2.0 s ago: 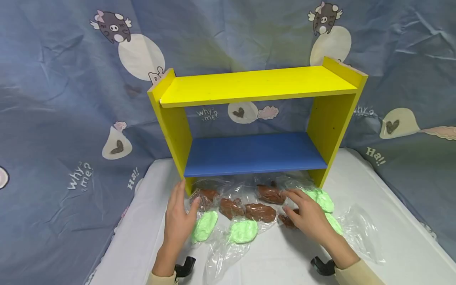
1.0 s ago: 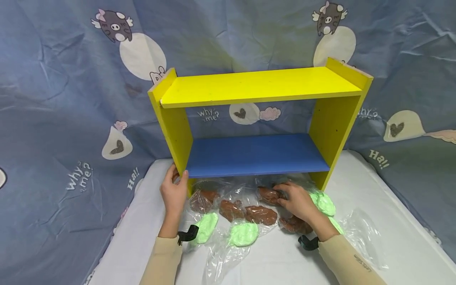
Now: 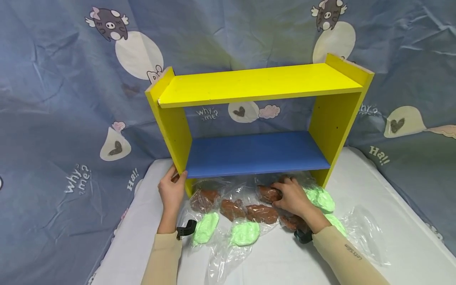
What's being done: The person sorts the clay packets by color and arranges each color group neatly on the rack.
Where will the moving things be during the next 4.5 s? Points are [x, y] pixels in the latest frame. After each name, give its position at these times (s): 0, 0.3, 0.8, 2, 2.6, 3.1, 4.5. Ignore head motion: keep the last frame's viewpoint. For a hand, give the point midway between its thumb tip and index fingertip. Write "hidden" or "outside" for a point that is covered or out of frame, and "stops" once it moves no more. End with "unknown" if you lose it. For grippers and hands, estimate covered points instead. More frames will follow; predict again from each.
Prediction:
bagged brown clay packet: [271, 194] [270, 194] [273, 192] [289, 182] [314, 158] [333, 101] [323, 70]
right hand: [268, 196] [267, 195] [268, 195] [285, 183] [313, 161] [335, 105] [317, 66]

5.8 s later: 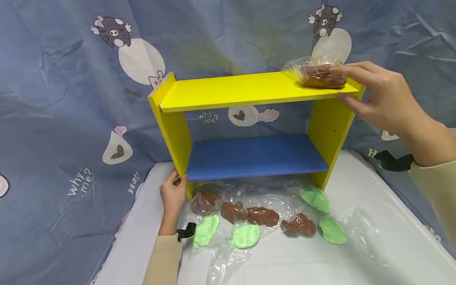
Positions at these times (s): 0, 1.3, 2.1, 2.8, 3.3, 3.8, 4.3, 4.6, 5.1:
bagged brown clay packet: [299, 226] [299, 226] [296, 226] [299, 223] [303, 216] [306, 208] [306, 194] [305, 179] [302, 150]
right hand: [331, 86] [294, 205] [288, 225] [290, 223] [295, 215] [300, 207] [300, 193] [299, 178] [296, 150]

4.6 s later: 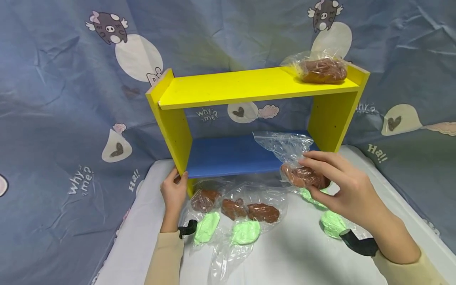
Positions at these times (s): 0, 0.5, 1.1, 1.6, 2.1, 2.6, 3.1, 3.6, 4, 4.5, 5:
bagged brown clay packet: [305, 176] [302, 147] [299, 83] [292, 48] [285, 61] [279, 71] [276, 78] stops
right hand: [299, 175] [296, 147] [292, 85] [285, 48] unknown

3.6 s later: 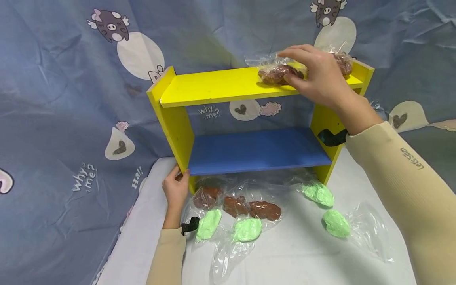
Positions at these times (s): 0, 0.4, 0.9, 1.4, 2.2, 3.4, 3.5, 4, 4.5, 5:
bagged brown clay packet: [265, 211] [265, 211] [265, 211] [265, 211] [262, 210] [265, 204] [266, 204] [268, 200] [272, 178] [274, 145]
right hand: [277, 66] [284, 101] [272, 151] [260, 188] [257, 209] [259, 203] [260, 201] [263, 197] [267, 178] [270, 145]

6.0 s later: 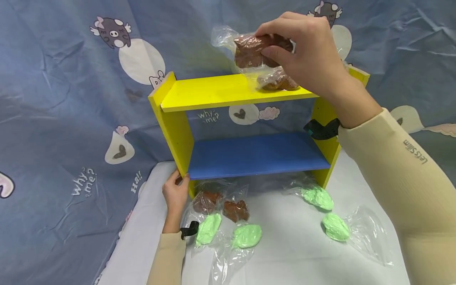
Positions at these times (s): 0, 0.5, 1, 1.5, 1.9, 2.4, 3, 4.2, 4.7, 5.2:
bagged brown clay packet: [261, 51] [244, 78] [255, 82] stops
right hand: [255, 44] [238, 72] [251, 81] [253, 80] [261, 73] [264, 114] [248, 162] [231, 204] [230, 211] [232, 216]

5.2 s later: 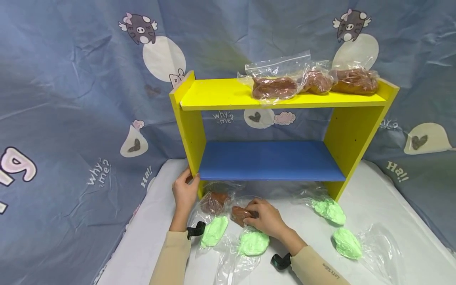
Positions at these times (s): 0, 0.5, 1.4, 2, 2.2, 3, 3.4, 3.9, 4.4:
bagged brown clay packet: [244, 215] [246, 214] [257, 211] [264, 202] [264, 195] [267, 154] [266, 123] [252, 72] [236, 79]
right hand: [239, 219] [242, 215] [255, 214] [263, 204] [263, 198] [268, 158] [266, 124] [251, 74] [236, 79]

